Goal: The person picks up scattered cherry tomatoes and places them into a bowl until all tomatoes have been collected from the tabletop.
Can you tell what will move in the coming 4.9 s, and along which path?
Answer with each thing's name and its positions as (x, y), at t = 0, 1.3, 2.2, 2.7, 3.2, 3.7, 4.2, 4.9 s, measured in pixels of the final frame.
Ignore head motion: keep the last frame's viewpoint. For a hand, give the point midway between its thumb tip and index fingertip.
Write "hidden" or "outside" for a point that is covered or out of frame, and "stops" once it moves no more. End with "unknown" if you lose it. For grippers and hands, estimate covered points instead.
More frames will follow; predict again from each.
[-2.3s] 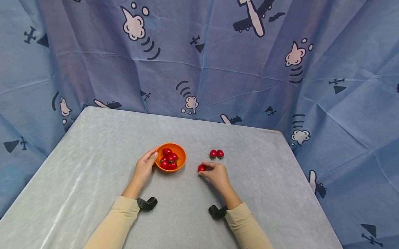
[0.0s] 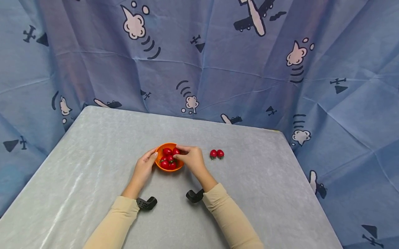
red cherry tomato: (221, 154) (221, 154) (221, 154) (221, 154) (220, 154) (220, 153) (221, 153) (212, 150)
right hand: (181, 151) (205, 148) (231, 147) (230, 148) (229, 149) (227, 150) (227, 151) (219, 149)

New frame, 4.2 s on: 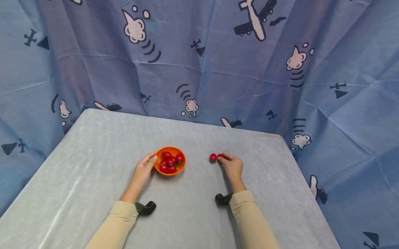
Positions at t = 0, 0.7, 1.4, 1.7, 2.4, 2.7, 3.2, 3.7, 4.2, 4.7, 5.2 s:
red cherry tomato: (221, 157) (212, 153) (196, 152) (192, 151) (181, 153) (177, 154) (169, 154) (165, 156) (163, 157) (160, 160) (160, 160)
right hand: (227, 155) (219, 152) (203, 151) (198, 149) (187, 152) (183, 152) (174, 152) (171, 154) (171, 154) (182, 150) (205, 148)

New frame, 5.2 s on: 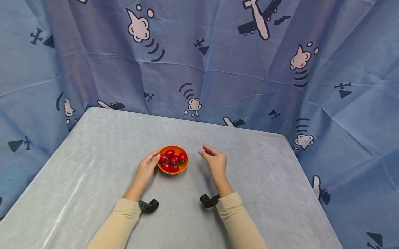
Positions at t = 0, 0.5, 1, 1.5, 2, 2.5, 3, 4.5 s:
red cherry tomato: (216, 157) (216, 157) (216, 157) (216, 157) (216, 156) (213, 153) (205, 150) (186, 147)
right hand: (208, 147) (219, 148) (223, 150) (224, 152) (222, 153) (220, 151) (211, 147) (192, 146)

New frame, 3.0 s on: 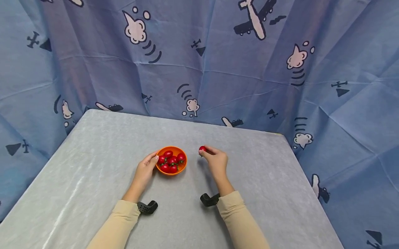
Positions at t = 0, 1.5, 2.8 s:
red cherry tomato: (203, 150) (184, 148) (171, 152)
right hand: (209, 148) (190, 146) (176, 150)

